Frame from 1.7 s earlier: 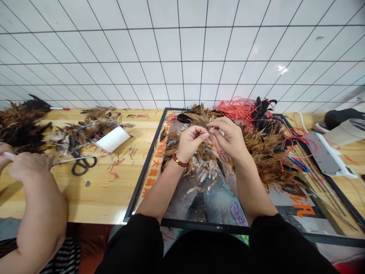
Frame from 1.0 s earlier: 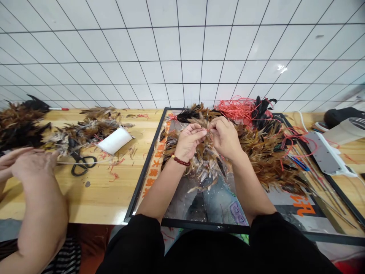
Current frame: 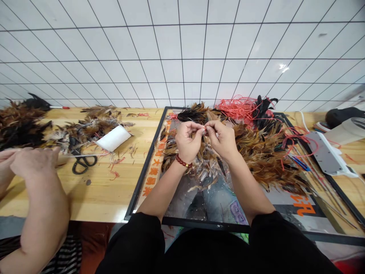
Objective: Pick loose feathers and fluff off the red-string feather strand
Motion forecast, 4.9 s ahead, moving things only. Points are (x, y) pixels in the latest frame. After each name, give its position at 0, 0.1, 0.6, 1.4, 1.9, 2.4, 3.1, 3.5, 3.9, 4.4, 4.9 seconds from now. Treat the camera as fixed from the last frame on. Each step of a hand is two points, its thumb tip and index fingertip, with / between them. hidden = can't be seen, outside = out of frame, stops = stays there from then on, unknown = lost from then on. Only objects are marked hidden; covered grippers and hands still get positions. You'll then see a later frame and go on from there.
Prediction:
tied bundle of golden-brown feathers: (209, 122) (209, 122) (213, 120) (211, 121) (246, 143) (262, 175) hidden hidden hidden hidden hidden
small bunch of gray-brown feathers: hidden hidden hidden hidden hidden hidden hidden hidden (189, 144) (202, 150) (203, 149)
left hand: (205, 128)/(197, 126) (206, 129)/(198, 126) (208, 127)/(200, 129) (208, 133)/(199, 127) (229, 150)/(223, 138) (196, 137)/(194, 135) (180, 141)/(182, 139) (189, 147)/(193, 144) (192, 146)/(193, 143) (207, 156)/(204, 154) (206, 153)/(202, 154)
right hand: (208, 127)/(204, 129) (208, 128)/(205, 130) (212, 129)/(207, 129) (204, 134)/(206, 126) (233, 143)/(236, 139) (250, 180)/(248, 173) (226, 158)/(221, 157) (201, 155)/(204, 155) (207, 151)/(209, 151) stops

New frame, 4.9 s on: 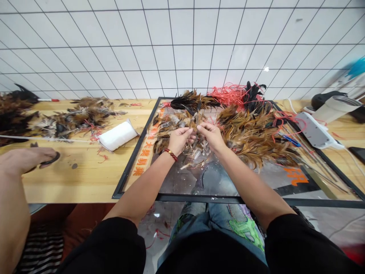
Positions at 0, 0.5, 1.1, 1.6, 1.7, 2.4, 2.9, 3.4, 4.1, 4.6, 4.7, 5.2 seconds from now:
small bunch of gray-brown feathers: (194, 125) (195, 127) (200, 133) (193, 130) (194, 130) (197, 127) (199, 129) (196, 128) (188, 122) (183, 121) (183, 121) (195, 128)
left hand: (197, 128)/(194, 132) (199, 132)/(196, 136) (198, 138)/(198, 140) (194, 129)/(192, 132) (195, 129)/(193, 132) (199, 132)/(198, 135) (198, 135)/(200, 137) (197, 131)/(197, 133) (190, 125)/(190, 127) (187, 123)/(186, 126) (188, 123)/(186, 125) (195, 130)/(195, 132)
right hand: (196, 126)/(198, 129) (198, 123)/(199, 125) (206, 122)/(210, 126) (219, 114)/(221, 113) (212, 117)/(214, 116) (196, 127)/(200, 130) (199, 123)/(206, 128) (194, 129)/(200, 131) (199, 131)/(201, 132) (200, 141)/(196, 143) (199, 136)/(196, 138) (196, 126)/(199, 127)

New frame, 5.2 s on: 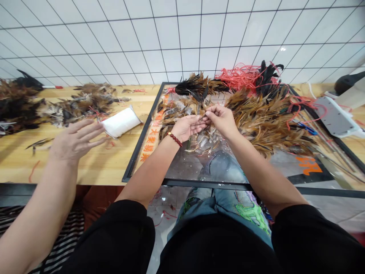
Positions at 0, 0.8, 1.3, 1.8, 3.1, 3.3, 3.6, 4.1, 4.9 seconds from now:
small bunch of gray-brown feathers: (201, 113) (188, 107) (186, 107) (200, 114) (202, 113) (202, 112) (201, 114) (206, 117) (188, 106)
left hand: (202, 116)/(202, 118) (189, 110)/(191, 112) (185, 108)/(186, 110) (198, 117)/(199, 119) (201, 118)/(202, 119) (201, 116)/(201, 117) (203, 116)/(202, 120) (207, 123)/(209, 127) (192, 108)/(192, 112)
right hand: (203, 112)/(206, 112) (205, 125)/(201, 126) (208, 140)/(203, 142) (207, 119)/(203, 121) (201, 118)/(202, 110) (201, 124)/(202, 104) (198, 122)/(201, 115) (200, 117)/(209, 122) (206, 125)/(203, 127)

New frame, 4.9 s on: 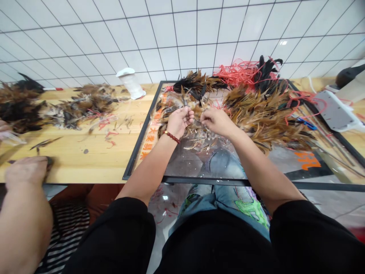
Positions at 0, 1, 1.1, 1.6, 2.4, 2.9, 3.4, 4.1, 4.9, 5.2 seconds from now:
small bunch of gray-brown feathers: (186, 104) (200, 113) (193, 109) (173, 99) (178, 102) (196, 110) (198, 110) (175, 99) (176, 102) (185, 103)
left hand: (190, 106)/(190, 110) (201, 116)/(200, 119) (195, 110)/(195, 113) (176, 99)/(178, 102) (180, 101)/(181, 105) (199, 111)/(197, 115) (199, 110)/(198, 114) (180, 100)/(180, 104) (179, 100)/(179, 104) (189, 104)/(187, 108)
right hand: (205, 122)/(201, 124) (208, 107)/(209, 107) (209, 108)/(209, 108) (202, 125)/(200, 124) (192, 131)/(188, 131) (205, 105)/(209, 109) (198, 111)/(203, 115) (209, 111)/(209, 112) (199, 122)/(201, 117) (205, 111)/(206, 112)

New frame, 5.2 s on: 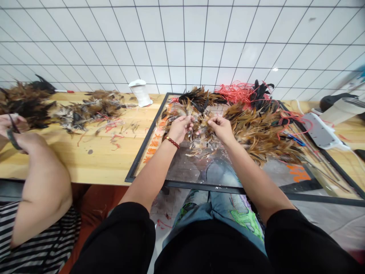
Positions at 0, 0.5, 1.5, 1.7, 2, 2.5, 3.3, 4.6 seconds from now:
small bunch of gray-brown feathers: (190, 114) (193, 117) (179, 114) (182, 112) (183, 112) (182, 111) (193, 124) (196, 125)
left hand: (193, 115)/(192, 118) (194, 120)/(194, 122) (182, 113)/(181, 116) (185, 114)/(185, 116) (188, 114)/(187, 117) (185, 114)/(185, 117) (194, 126)/(197, 127) (200, 126)/(199, 129)
right hand: (208, 122)/(208, 123) (212, 118)/(212, 118) (205, 119)/(202, 119) (211, 117)/(208, 119) (205, 125)/(204, 123) (201, 128)/(200, 128) (202, 126)/(202, 128) (199, 122)/(198, 123)

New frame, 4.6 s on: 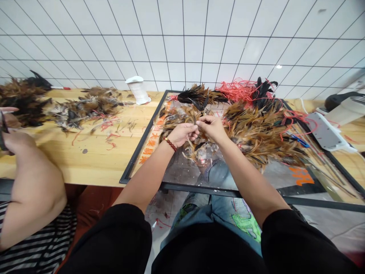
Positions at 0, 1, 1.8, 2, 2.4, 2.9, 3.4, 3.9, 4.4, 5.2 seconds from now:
small bunch of gray-brown feathers: (194, 124) (195, 123) (196, 124) (196, 123) (194, 120) (182, 115) (185, 115) (195, 123) (196, 122) (188, 116)
left hand: (199, 126)/(198, 129) (196, 123)/(195, 126) (201, 130)/(200, 133) (201, 128)/(202, 131) (197, 123)/(198, 125) (184, 115)/(185, 118) (188, 116)/(189, 118) (196, 126)/(197, 130) (198, 125)/(198, 127) (191, 117)/(191, 119)
right hand: (198, 121)/(197, 122) (201, 125)/(199, 125) (196, 124)/(200, 128) (194, 123)/(204, 128) (195, 129)/(196, 114) (205, 124)/(202, 124) (202, 123)/(200, 124) (199, 126)/(198, 127) (201, 120)/(202, 122) (207, 124)/(207, 123)

